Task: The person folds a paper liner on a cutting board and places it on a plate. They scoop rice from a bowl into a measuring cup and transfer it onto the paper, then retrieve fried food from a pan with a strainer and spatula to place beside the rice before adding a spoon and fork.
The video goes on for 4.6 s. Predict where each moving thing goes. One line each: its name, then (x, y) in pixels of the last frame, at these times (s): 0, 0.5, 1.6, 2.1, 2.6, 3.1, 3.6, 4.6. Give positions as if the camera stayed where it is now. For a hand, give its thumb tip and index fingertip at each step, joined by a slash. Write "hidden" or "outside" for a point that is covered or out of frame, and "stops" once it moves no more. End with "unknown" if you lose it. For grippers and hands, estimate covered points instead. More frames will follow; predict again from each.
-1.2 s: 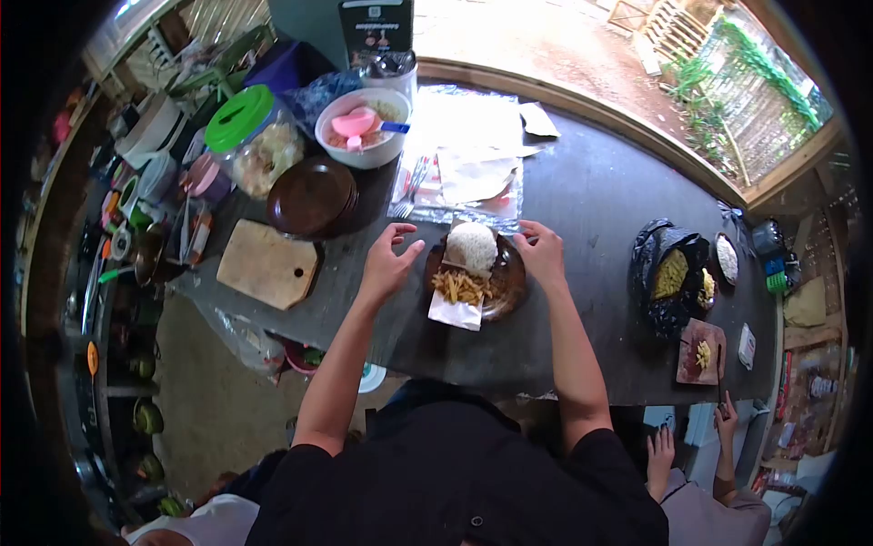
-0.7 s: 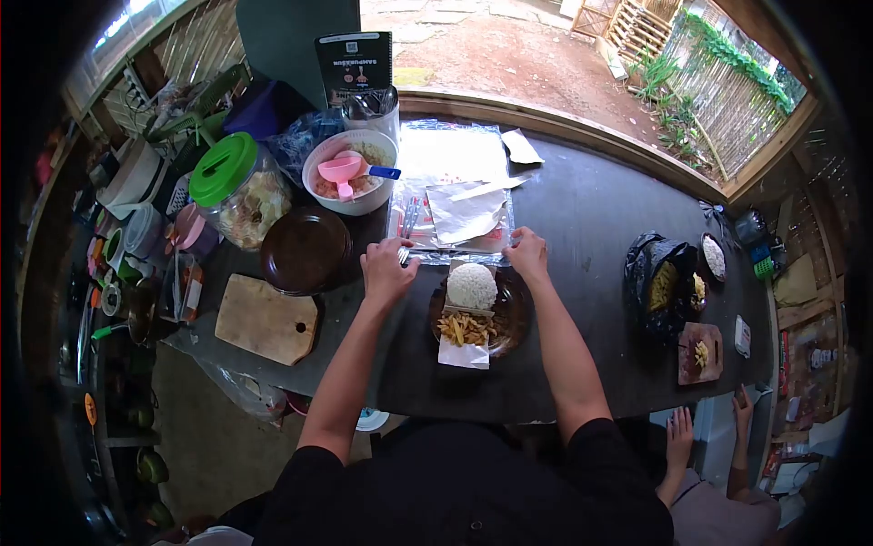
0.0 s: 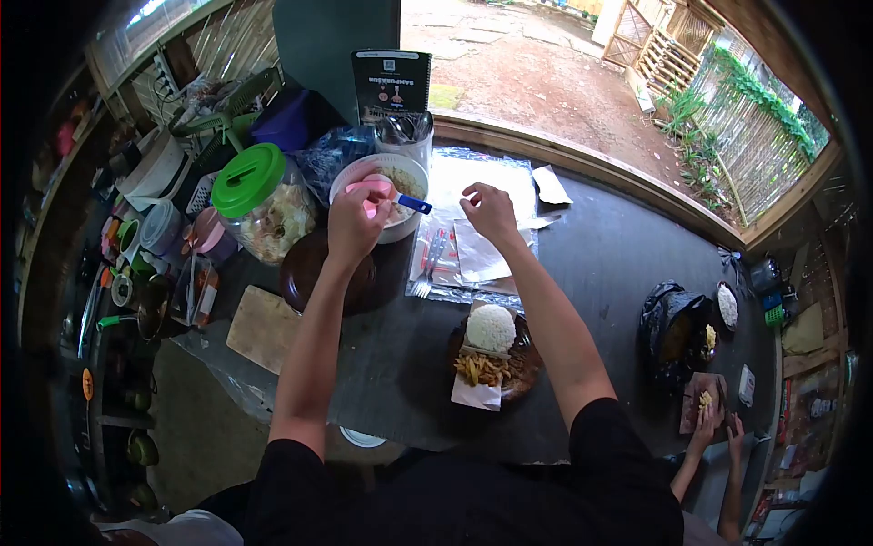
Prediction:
metal spoon: hidden hidden (422, 113) (516, 297) (551, 383) (542, 398) (525, 371) (518, 378)
metal fork: hidden hidden (475, 115) (528, 299) (556, 386) (545, 393) (534, 377) (523, 376)
left hand: (386, 199)/(383, 193) (401, 147)/(398, 139) (417, 80)/(415, 77) (520, 248)/(517, 241) (556, 333)/(550, 328) (540, 352)/(542, 346) (485, 334)/(479, 318) (454, 347)/(453, 328)
right hand: (466, 200)/(466, 194) (438, 150)/(438, 144) (491, 82)/(498, 80) (531, 259)/(530, 252) (558, 342)/(561, 335) (545, 388)/(544, 372) (534, 371)/(545, 358) (540, 372)/(548, 359)

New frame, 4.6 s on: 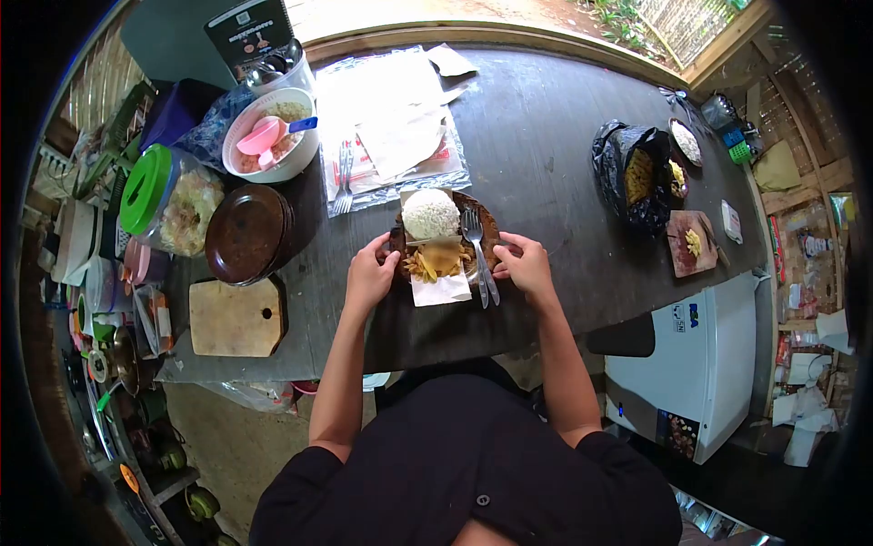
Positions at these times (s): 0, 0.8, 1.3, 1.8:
brown plate with rice and fried food: (445, 242) (507, 136) (502, 92) (493, 73)
metal spoon: (477, 259) (543, 147) (534, 94) (519, 72)
metal fork: (482, 255) (549, 145) (538, 92) (524, 71)
left hand: (396, 250)/(388, 231) (476, 128)/(469, 117) (480, 81)/(472, 76) (474, 67)/(465, 56)
right hand: (499, 245)/(503, 229) (560, 143)/(558, 129) (548, 91)/(546, 82) (532, 70)/(532, 64)

